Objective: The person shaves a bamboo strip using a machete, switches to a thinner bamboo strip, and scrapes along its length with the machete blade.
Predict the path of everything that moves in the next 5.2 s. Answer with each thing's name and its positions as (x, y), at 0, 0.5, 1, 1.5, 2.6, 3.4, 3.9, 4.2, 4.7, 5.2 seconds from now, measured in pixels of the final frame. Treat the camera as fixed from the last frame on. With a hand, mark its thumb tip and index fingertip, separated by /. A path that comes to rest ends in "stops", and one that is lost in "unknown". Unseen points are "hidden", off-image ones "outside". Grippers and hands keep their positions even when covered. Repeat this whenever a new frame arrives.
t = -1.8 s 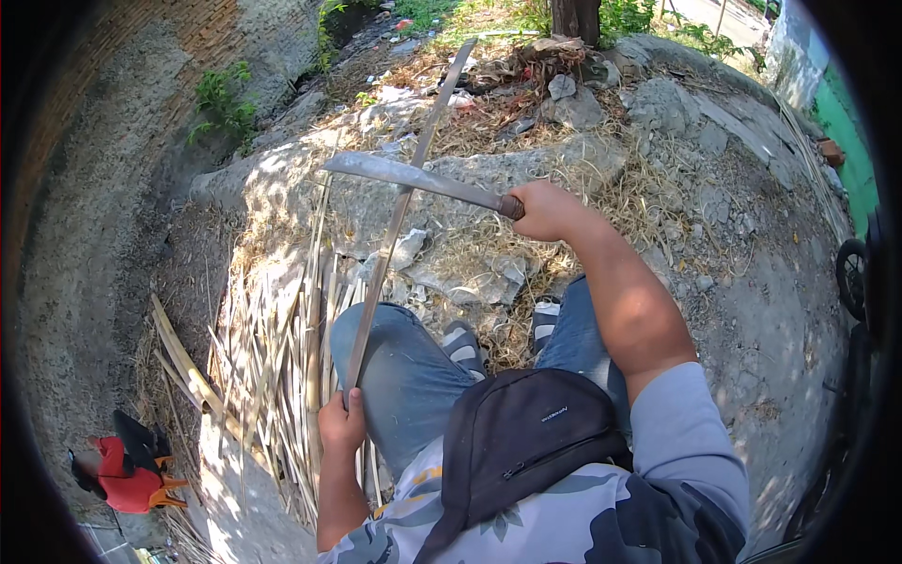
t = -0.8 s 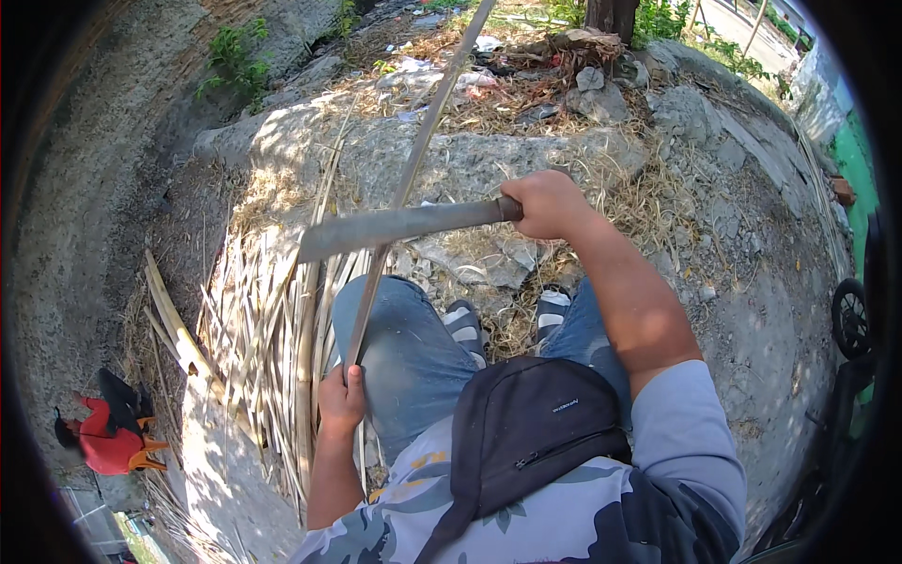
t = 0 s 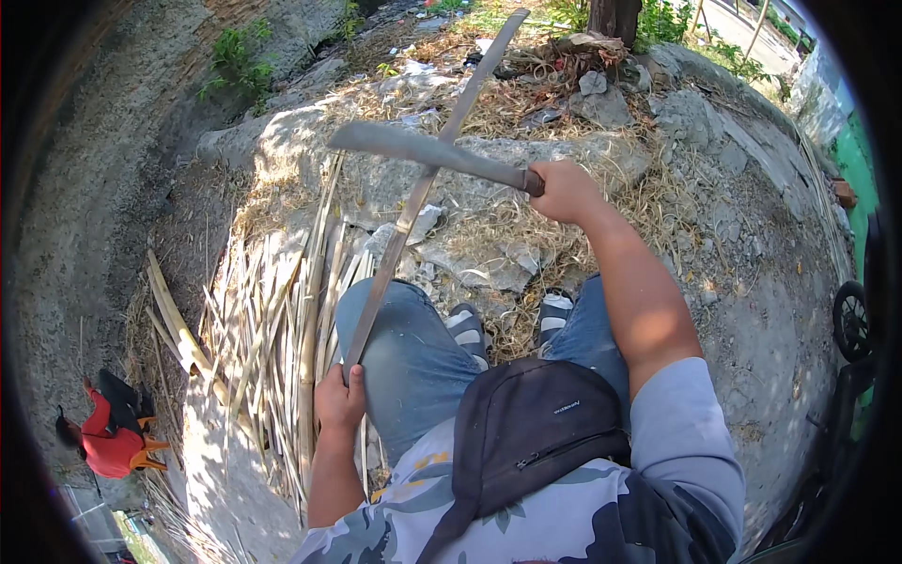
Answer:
machete with wooden handle: (451, 157) (451, 157) (483, 117) (432, 279) (489, 115) (452, 167) (418, 291) (443, 176) (417, 272) (436, 190)
long bamboo strip: (421, 190) (410, 179) (403, 183) (439, 203) (430, 199) (416, 197) (420, 197) (416, 197) stops
right hand: (535, 200)/(537, 189) (532, 208)/(532, 193) (546, 191)/(544, 178) (515, 254)/(505, 243) (545, 196)/(543, 185) (537, 213)/(529, 202) (496, 268)/(489, 257) (530, 218)/(522, 206) (507, 258)/(496, 251) (523, 230)/(516, 222)

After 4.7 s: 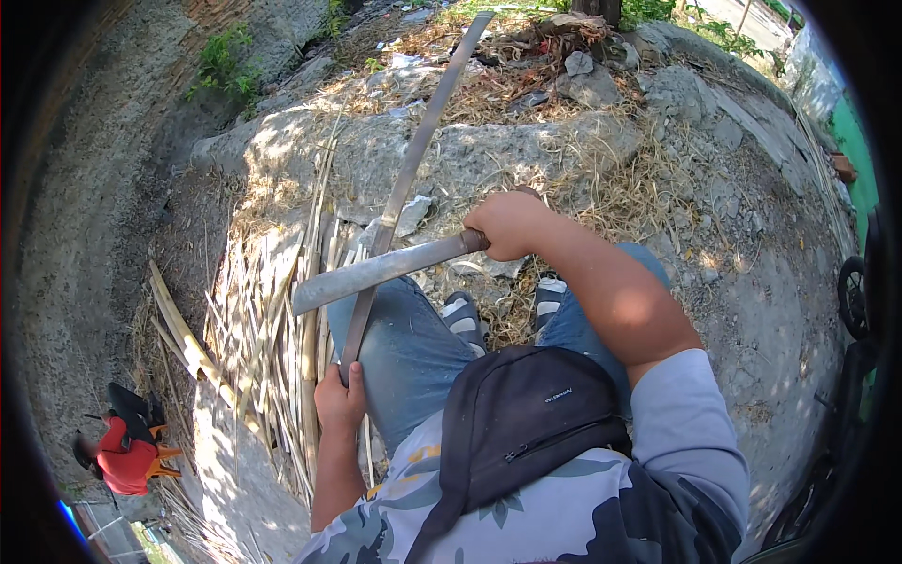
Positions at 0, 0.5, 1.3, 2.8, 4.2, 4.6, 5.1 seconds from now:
machete with wooden handle: (406, 261) (421, 178) (406, 220) (417, 190) (411, 233) (402, 202) (406, 224)
right hand: (496, 243)/(485, 236) (512, 213)/(504, 205) (504, 230)/(495, 222) (513, 209)/(508, 197) (502, 222)/(492, 214) (502, 220)/(491, 212) (501, 228)/(491, 218)

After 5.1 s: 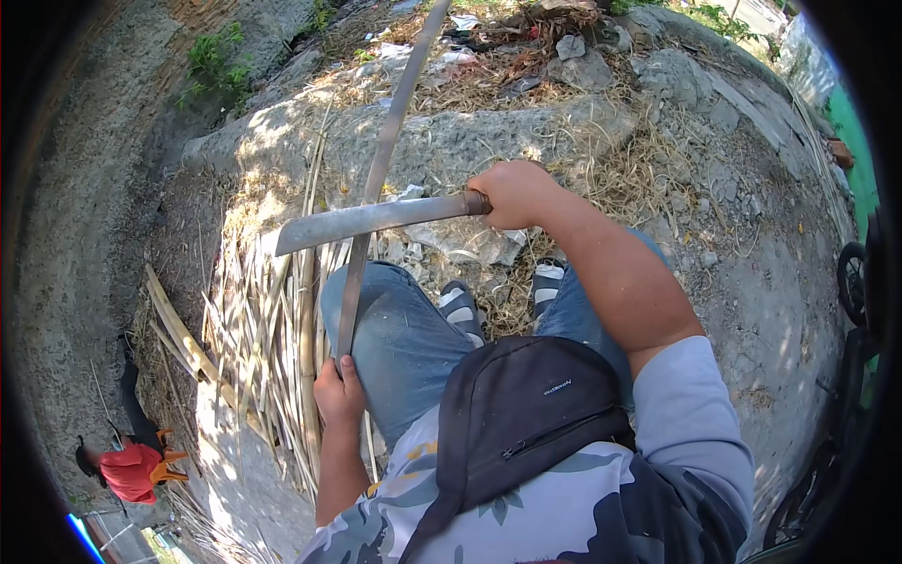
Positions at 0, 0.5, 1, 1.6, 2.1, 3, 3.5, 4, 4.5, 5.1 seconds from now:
machete with wooden handle: (397, 214) (398, 212) (396, 211) (393, 212) (404, 189) (398, 289) (399, 176) (408, 162) (390, 244) (397, 226)
long bamboo strip: (379, 169) (381, 167) (379, 168) (375, 172) (377, 168) (375, 185) (371, 165) (381, 163) (401, 172) (385, 164)
right hand: (495, 215)/(485, 205) (498, 218)/(484, 210) (495, 216)/(486, 207) (493, 219)/(484, 210) (499, 204)/(488, 192) (475, 251)/(463, 241) (492, 202)/(486, 190) (507, 196)/(499, 186) (486, 232)/(474, 225) (497, 223)/(486, 216)

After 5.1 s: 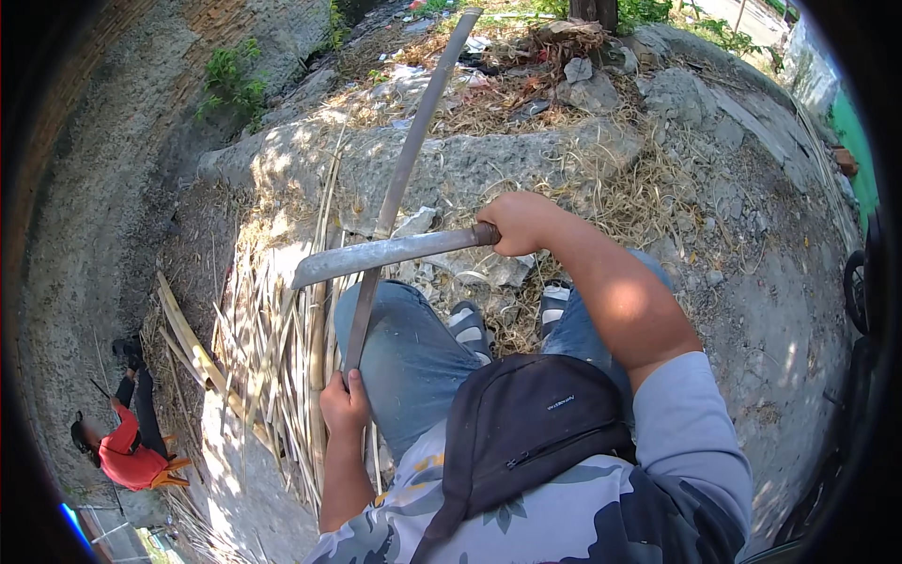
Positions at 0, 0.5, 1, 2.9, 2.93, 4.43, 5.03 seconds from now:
machete with wooden handle: (409, 247) (408, 248) (414, 248) (406, 277) (406, 277) (411, 269) (408, 204)
long bamboo strip: (397, 186) (395, 186) (392, 187) (375, 198) (374, 199) (361, 206) (390, 192)
right hand: (505, 245)/(495, 238) (504, 244)/(495, 235) (511, 236)/(500, 228) (496, 260)/(486, 255) (496, 260)/(486, 254) (492, 249)/(481, 242) (503, 224)/(497, 214)

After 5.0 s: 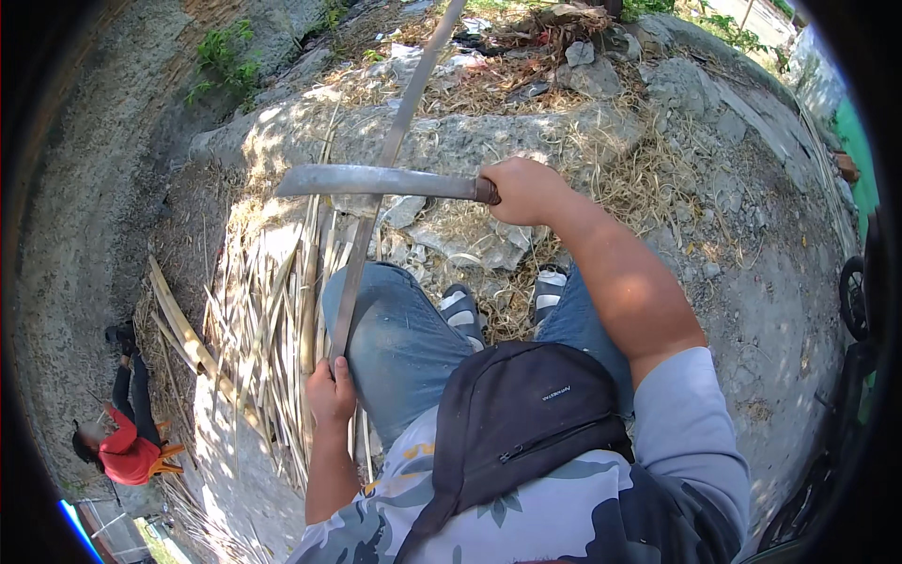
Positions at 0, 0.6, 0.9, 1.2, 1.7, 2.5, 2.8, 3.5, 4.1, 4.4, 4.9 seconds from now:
machete with wooden handle: (400, 182) (413, 175) (400, 267) (464, 97) (405, 233) (440, 122) (425, 147) (409, 194) (406, 213) (406, 214) (403, 221)
long bamboo strip: (382, 169) (424, 189) (422, 178) (424, 184) (416, 170) (403, 163) stops
right hand: (499, 205)/(493, 193) (499, 201)/(501, 188) (482, 236)/(473, 225) (522, 171)/(524, 159) (501, 218)/(491, 208) (528, 157)/(533, 143) (515, 173)/(514, 154) (503, 201)/(499, 184) (494, 218)/(494, 198) (495, 216)/(494, 195) (496, 223)/(495, 205)

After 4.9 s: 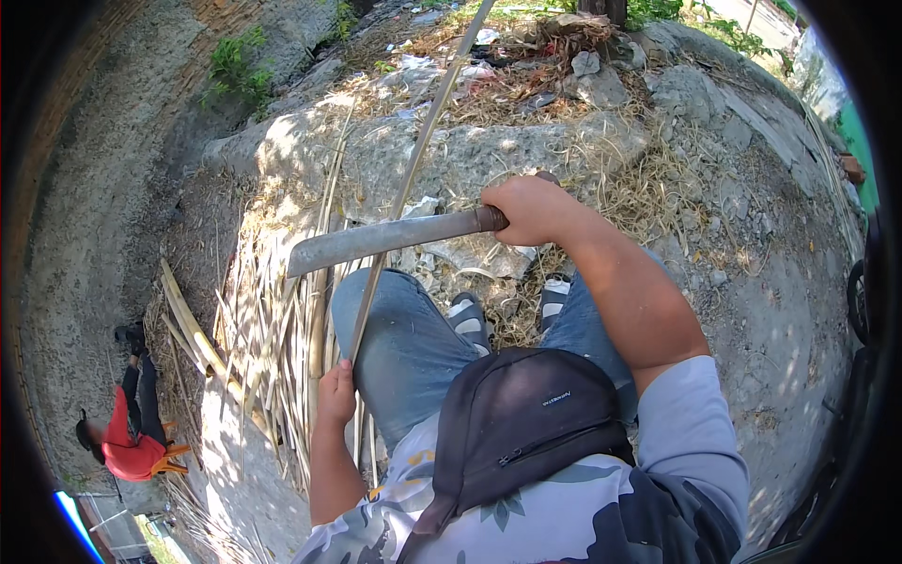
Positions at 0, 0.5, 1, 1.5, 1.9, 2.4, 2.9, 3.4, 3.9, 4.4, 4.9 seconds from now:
machete with wooden handle: (411, 231) (411, 233) (403, 230) (400, 271) (410, 203) (400, 226) (402, 210) (413, 287) (411, 198) (420, 186) (413, 220)
right hand: (501, 233)/(500, 216) (503, 236)/(498, 222) (500, 243)/(494, 226) (479, 252)/(477, 236) (504, 216)/(501, 201) (494, 227)/(489, 217) (497, 221)/(496, 209) (496, 251)/(483, 242) (506, 215)/(503, 203) (514, 207)/(508, 198) (504, 217)/(501, 208)

